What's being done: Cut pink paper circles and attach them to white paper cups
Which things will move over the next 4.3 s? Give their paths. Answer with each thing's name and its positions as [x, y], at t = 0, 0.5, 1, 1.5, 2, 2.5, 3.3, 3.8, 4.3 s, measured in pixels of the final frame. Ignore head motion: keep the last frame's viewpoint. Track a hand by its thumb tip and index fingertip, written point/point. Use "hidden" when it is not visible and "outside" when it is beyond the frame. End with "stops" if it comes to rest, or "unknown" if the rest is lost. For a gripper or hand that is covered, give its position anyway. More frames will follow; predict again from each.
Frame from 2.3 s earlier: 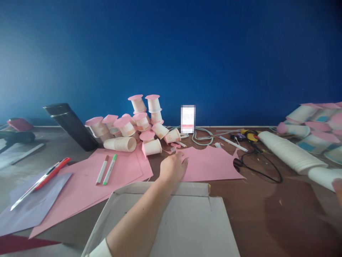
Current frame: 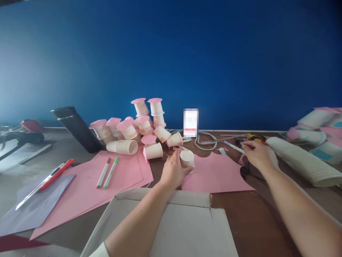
plain white paper cup: [187, 160] [187, 159] [188, 161] [183, 154] [183, 154] [183, 154] [183, 154] [186, 160] [188, 157]
white marker with lavender end: [234, 147] [233, 146] [224, 140] [219, 158] [217, 159] [212, 157] [221, 154] stops
left hand: [191, 168]/[183, 150] [196, 164]/[183, 145] [188, 154]/[183, 143] [199, 163]/[202, 160] [201, 164]/[200, 155] [197, 160]/[196, 155] [170, 165]/[170, 162] [193, 167]/[185, 146] [190, 161]/[183, 145]
right hand: [243, 145]/[242, 144] [235, 149]/[236, 146] [231, 147]/[227, 138] [219, 159]/[218, 148] [212, 159]/[208, 158] [213, 152]/[212, 154] [218, 151]/[215, 148] [216, 153]/[213, 150] [215, 154]/[212, 150]

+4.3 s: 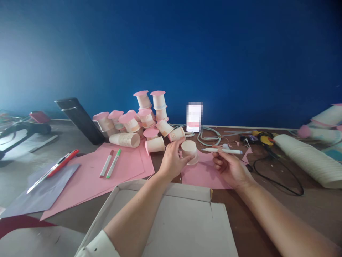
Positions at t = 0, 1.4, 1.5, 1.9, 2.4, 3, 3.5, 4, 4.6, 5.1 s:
white marker with lavender end: [223, 151] [206, 171] [203, 171] [198, 169] [197, 171] [197, 172] [199, 172] [208, 169] [213, 163] [214, 159]
right hand: [218, 149]/[215, 146] [196, 171]/[191, 166] [195, 172]/[189, 166] [194, 169]/[188, 166] [192, 170]/[186, 166] [192, 172]/[187, 168] [194, 172]/[190, 169] [201, 170]/[198, 169] [205, 164]/[203, 164] [207, 159]/[206, 160]

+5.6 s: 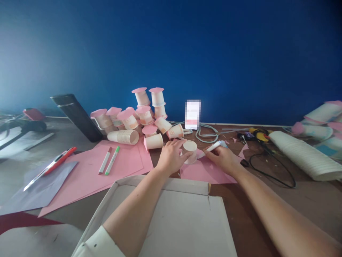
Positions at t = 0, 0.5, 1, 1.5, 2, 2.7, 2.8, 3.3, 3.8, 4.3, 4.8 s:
white marker with lavender end: [211, 148] [209, 145] [208, 144] [208, 142] [203, 138] [196, 135] [195, 135] [189, 135] [186, 136] [216, 130] [205, 175]
right hand: [204, 150]/[205, 155] [204, 146]/[207, 153] [204, 144]/[206, 153] [202, 142]/[203, 150] [196, 141]/[199, 149] [189, 141]/[192, 145] [187, 140]/[191, 145] [183, 143]/[185, 144] [183, 145]/[185, 145] [209, 130]/[208, 132] [200, 176]/[191, 171]

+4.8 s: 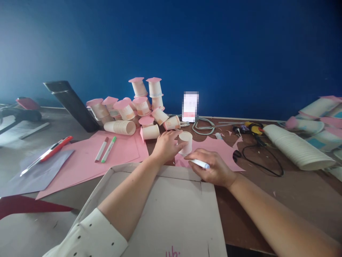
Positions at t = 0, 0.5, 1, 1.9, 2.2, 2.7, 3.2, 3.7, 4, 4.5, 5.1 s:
plain white paper cup: [185, 142] [185, 140] [185, 140] [186, 139] [185, 140] [185, 140] [185, 142] [182, 130] [173, 122] [169, 128] [171, 132]
white marker with lavender end: [198, 163] [185, 161] [180, 158] [181, 159] [184, 158] [186, 160] [207, 151] [224, 137] [223, 136] [193, 143] [186, 146]
left hand: [186, 143]/[184, 132] [185, 143]/[183, 131] [185, 143]/[183, 131] [185, 143]/[183, 131] [185, 143]/[183, 131] [185, 143]/[183, 132] [186, 143]/[183, 132] [180, 132]/[175, 122] [171, 125]/[162, 115] [171, 131]/[164, 121] [174, 134]/[168, 124]
right hand: [193, 164]/[185, 159] [181, 160]/[178, 156] [180, 158]/[178, 153] [179, 157]/[178, 154] [180, 158]/[179, 155] [182, 160]/[179, 156] [200, 152]/[196, 151] [219, 133]/[216, 130] [218, 134]/[214, 129] [189, 143]/[186, 138] [182, 146]/[179, 142]

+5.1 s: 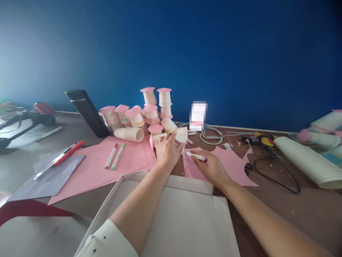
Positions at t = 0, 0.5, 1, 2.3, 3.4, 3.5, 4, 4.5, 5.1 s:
plain white paper cup: [181, 141] [179, 143] [179, 143] [179, 143] [208, 130] [214, 127] [214, 139] [208, 137] [208, 137]
white marker with lavender end: [196, 156] [197, 156] [196, 156] [198, 155] [236, 146] [239, 145] [246, 143] [240, 143] [236, 145]
white cup with pink circle attached: [182, 132] [182, 132] [182, 132] [182, 132] [182, 132] [182, 132] [182, 132] [184, 136] [187, 140]
left hand: [183, 143]/[177, 133] [183, 144]/[176, 135] [183, 143]/[176, 135] [183, 143]/[175, 135] [209, 133]/[203, 123] [212, 131]/[207, 120] [213, 142]/[208, 132] [200, 130]/[199, 122] [180, 144]/[184, 135]
right hand: [193, 156]/[189, 152] [194, 155]/[191, 152] [193, 156]/[190, 152] [195, 155]/[191, 151] [233, 144]/[231, 138] [236, 144]/[234, 136] [243, 142]/[240, 135] [239, 143]/[235, 137] [234, 144]/[230, 138]

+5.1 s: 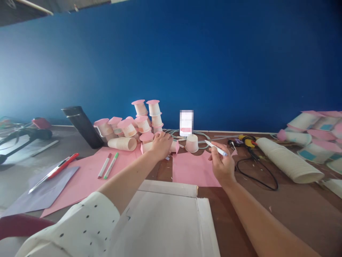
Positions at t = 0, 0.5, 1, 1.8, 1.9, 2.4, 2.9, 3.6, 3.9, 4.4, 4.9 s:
white marker with lavender end: [216, 148] [215, 148] [212, 150] [211, 149] [211, 149] [212, 150] [212, 155] [216, 146] [216, 145] [209, 147] [211, 148]
white cup with pink circle attached: [174, 146] [175, 135] [144, 128] stops
white cup with pink circle attached: [161, 138] [161, 138] [161, 138] [161, 138] [161, 138] [162, 138] [176, 132] [202, 144] [198, 145] [179, 140] [173, 136]
left hand: [169, 151]/[173, 141] [173, 143]/[171, 130] [148, 131]/[141, 129] [147, 134]/[137, 132] [144, 134]/[132, 132] [167, 139]/[164, 136] [167, 137]/[167, 136] [186, 155]/[189, 148] [198, 157]/[189, 145] [186, 146]/[176, 141] [179, 143]/[169, 138]
right hand: [213, 148]/[212, 142] [212, 147]/[210, 143] [210, 148]/[208, 145] [209, 148]/[207, 145] [209, 148]/[207, 145] [210, 149]/[207, 146] [205, 151]/[202, 147] [199, 155]/[209, 144] [196, 158]/[208, 144] [190, 160]/[202, 144] [195, 158]/[204, 144]

